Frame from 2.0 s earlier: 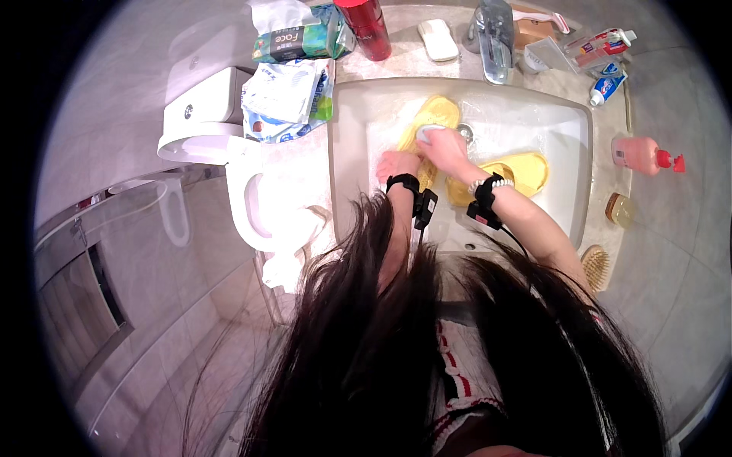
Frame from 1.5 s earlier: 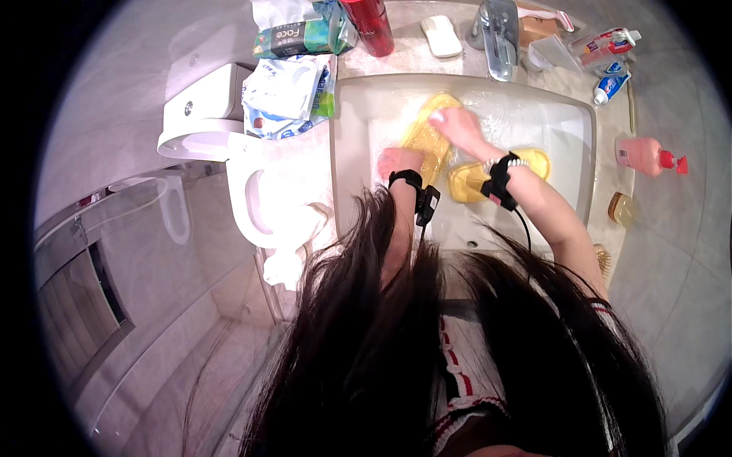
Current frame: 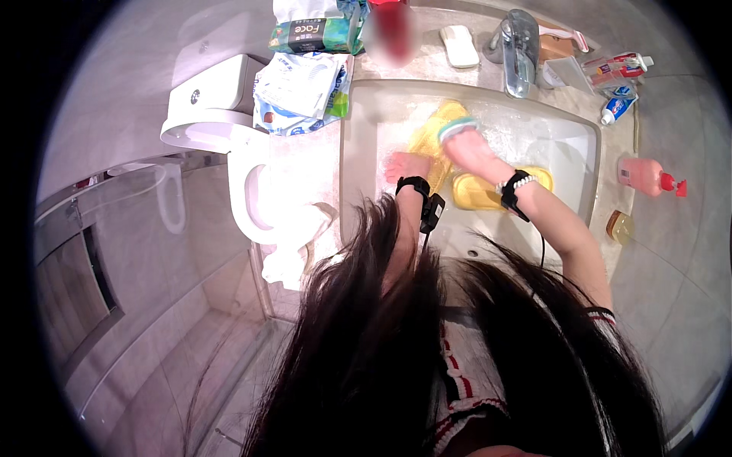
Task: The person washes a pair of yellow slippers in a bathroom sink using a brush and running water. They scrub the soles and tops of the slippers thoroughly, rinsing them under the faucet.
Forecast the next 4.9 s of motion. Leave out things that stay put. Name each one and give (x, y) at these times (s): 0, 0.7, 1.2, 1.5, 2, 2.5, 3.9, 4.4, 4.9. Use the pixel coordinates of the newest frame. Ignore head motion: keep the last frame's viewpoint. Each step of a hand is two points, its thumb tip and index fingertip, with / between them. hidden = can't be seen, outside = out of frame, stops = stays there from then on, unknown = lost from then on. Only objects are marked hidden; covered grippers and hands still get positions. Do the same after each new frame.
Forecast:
white and teal scrub brush: (457, 128) (468, 119) (462, 112) (464, 106) (443, 122) (445, 123) (475, 131) (460, 157) (459, 166)
right hand: (453, 151)/(456, 152) (462, 140)/(462, 140) (457, 139)/(458, 141) (455, 134)/(457, 136) (444, 141)/(448, 143) (441, 148)/(445, 149) (467, 156)/(471, 157) (458, 183)/(462, 183) (457, 188)/(463, 188)

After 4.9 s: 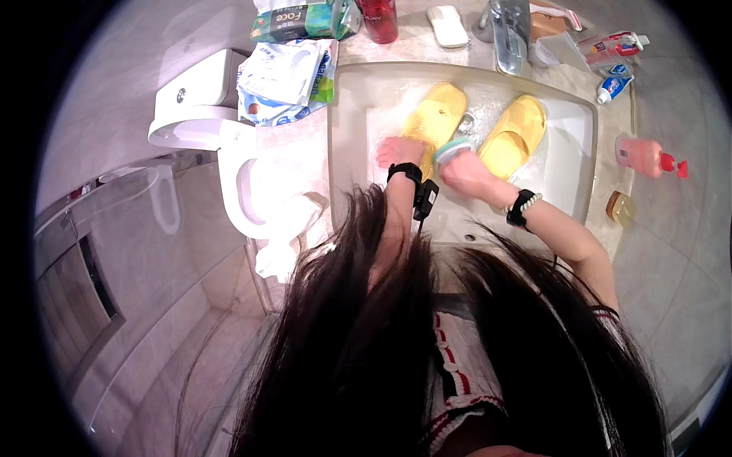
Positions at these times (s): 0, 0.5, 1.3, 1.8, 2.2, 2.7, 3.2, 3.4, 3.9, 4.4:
yellow slipper: (431, 127) (429, 129) (440, 135) (454, 132) (420, 129) (434, 147) (425, 161) (418, 161) (415, 142) (415, 137)
white and teal scrub brush: (454, 150) (470, 108) (480, 131) (472, 147) (496, 147) (513, 139) (523, 136) (518, 123) (477, 105) (454, 115)
left hand: (421, 144)/(392, 149) (420, 145)/(395, 149) (429, 131)/(429, 134) (438, 131)/(444, 135) (415, 136)/(425, 140) (457, 154)/(464, 167) (424, 167)/(414, 134) (411, 153)/(390, 139) (421, 151)/(391, 123) (427, 173)/(395, 125)
right hand: (453, 173)/(459, 173) (458, 126)/(468, 125) (471, 135)/(473, 134) (455, 163)/(464, 165) (488, 151)/(491, 149) (506, 139)/(506, 136) (518, 135)/(516, 132) (509, 119)/(506, 120) (459, 112)/(466, 109) (434, 127)/(444, 127)

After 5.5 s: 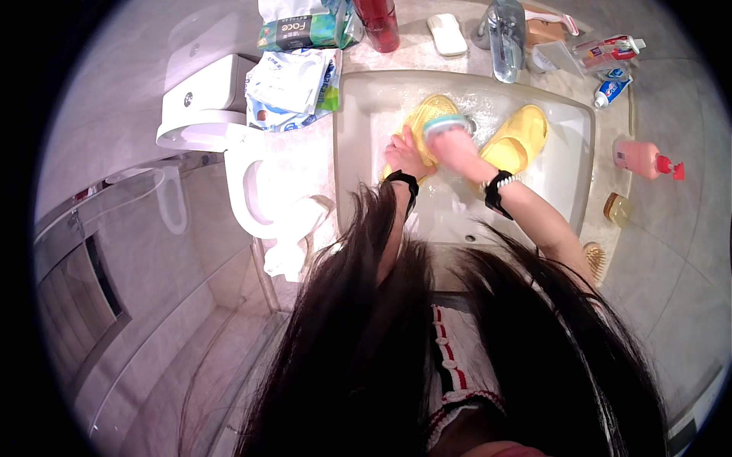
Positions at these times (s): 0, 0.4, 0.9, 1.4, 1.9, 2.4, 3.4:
white and teal scrub brush: (446, 126) (433, 114) (442, 101) (445, 101) (449, 95) (482, 108) (460, 142)
right hand: (442, 144)/(444, 145) (430, 134)/(436, 134) (428, 127)/(433, 128) (431, 101)/(441, 106) (431, 110)/(435, 112) (462, 114)/(471, 117) (455, 160)/(459, 160)

